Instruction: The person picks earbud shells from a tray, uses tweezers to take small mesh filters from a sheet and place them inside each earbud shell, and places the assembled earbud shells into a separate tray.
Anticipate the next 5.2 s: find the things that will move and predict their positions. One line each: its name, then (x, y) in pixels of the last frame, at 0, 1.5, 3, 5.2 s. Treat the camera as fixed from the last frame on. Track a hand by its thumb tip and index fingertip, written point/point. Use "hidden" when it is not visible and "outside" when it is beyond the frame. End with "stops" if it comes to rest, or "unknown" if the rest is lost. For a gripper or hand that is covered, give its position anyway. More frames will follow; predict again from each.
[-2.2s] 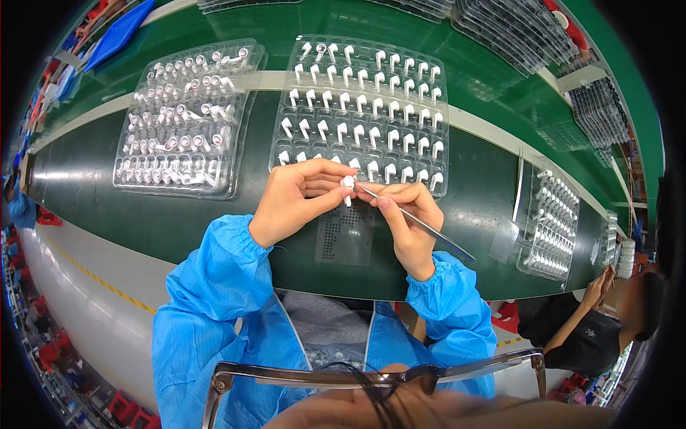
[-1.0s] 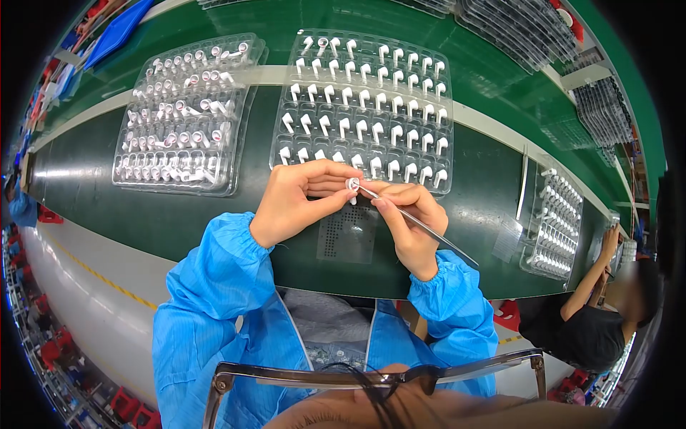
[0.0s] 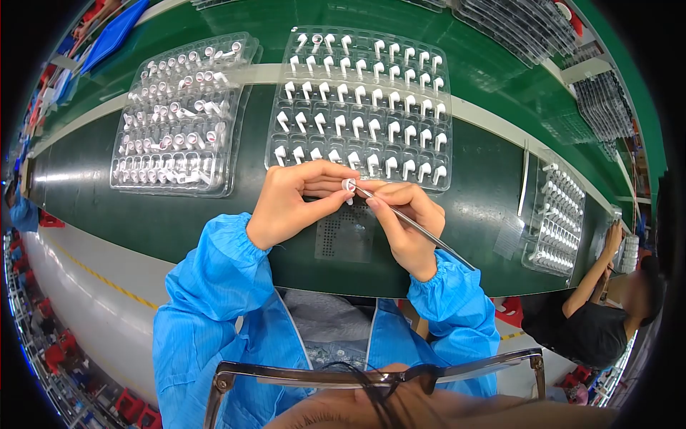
metal tweezers: (415, 225) (414, 230) (416, 233) (393, 210)
right hand: (371, 200)/(380, 204) (374, 203)/(383, 204) (375, 204)/(382, 206) (349, 199)/(353, 201)

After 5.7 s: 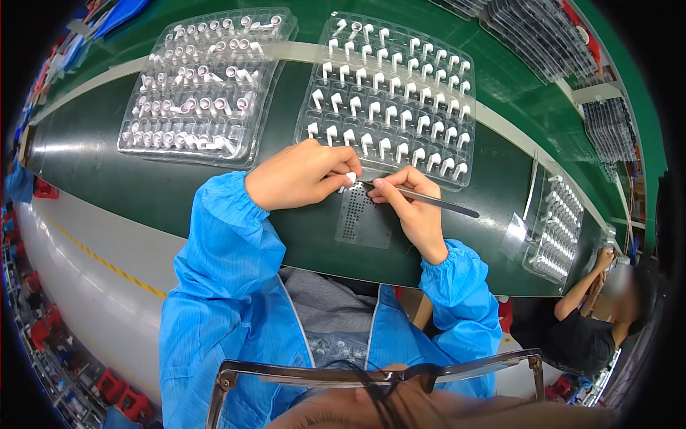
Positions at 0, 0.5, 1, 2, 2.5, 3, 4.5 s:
metal tweezers: (421, 198) (421, 198) (419, 197) (415, 196) (414, 196) (414, 196) (447, 207)
white earbud shell: (350, 178) (348, 176) (417, 24) (399, 37) stops
white earbud shell: (369, 30) (369, 30) hidden hidden (375, 32) (394, 25) (371, 167)
left hand: (349, 181)/(353, 171) (343, 179)/(352, 169) (416, 28)/(416, 20) (393, 37)/(400, 32) (384, 35)/(392, 25) (411, 28)/(410, 19) (371, 170)/(378, 150)

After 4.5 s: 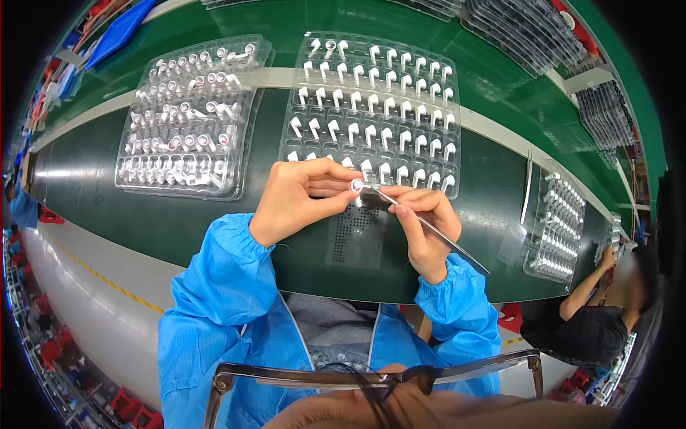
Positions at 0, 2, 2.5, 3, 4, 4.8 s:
metal tweezers: (429, 227) (423, 235) (422, 239) (422, 240) (420, 241) (417, 220)
white earbud shell: (357, 188) hidden (360, 199) hidden (361, 199) (330, 213)
right hand: (397, 206)/(404, 210) (383, 210)/(390, 214) (382, 212)/(389, 215) (381, 212)/(390, 215) (380, 213)/(387, 214) (370, 206)/(375, 209)

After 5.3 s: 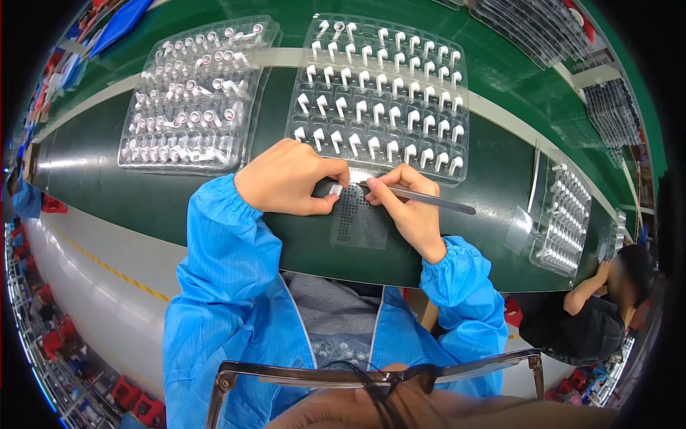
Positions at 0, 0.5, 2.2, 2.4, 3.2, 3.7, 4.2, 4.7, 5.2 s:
metal tweezers: (419, 197) (421, 197) (416, 194) (415, 193) (416, 193) (419, 197) (437, 199) stops
white earbud shell: (336, 190) (336, 190) (369, 29) stops
white earbud shell: (350, 29) (350, 29) hidden hidden (358, 20) (362, 113) (356, 144) (369, 166) (368, 166)
left hand: (330, 198)/(333, 184) (329, 198)/(334, 184) (365, 33)/(368, 24) (366, 25)/(367, 16) (356, 26)/(357, 16) (360, 122)/(364, 97) (351, 153)/(354, 131) (359, 172)/(367, 149) (359, 173)/(366, 150)
right hand: (372, 183)/(377, 186) (372, 184)/(375, 187) (372, 188)/(377, 191) (371, 188)/(375, 191) (371, 188)/(375, 191) (371, 188)/(376, 191) (392, 178)/(394, 182) (406, 182)/(414, 186) (403, 181)/(409, 187)

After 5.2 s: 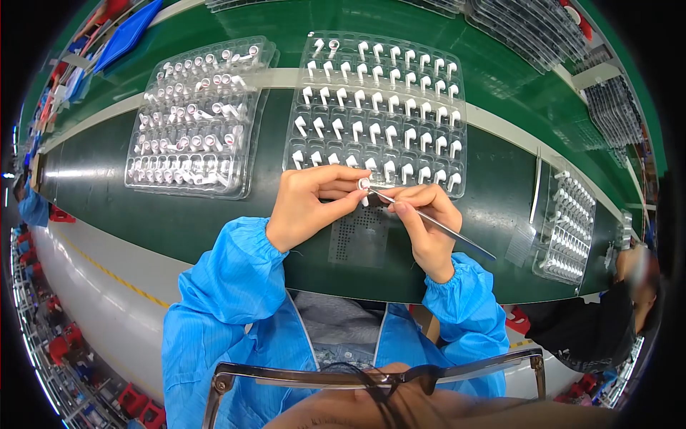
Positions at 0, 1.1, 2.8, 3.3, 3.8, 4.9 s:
metal tweezers: (433, 222) (427, 236) hidden (428, 241) (428, 241) (417, 218)
white earbud shell: (364, 188) hidden (367, 198) (367, 198) hidden (329, 220)

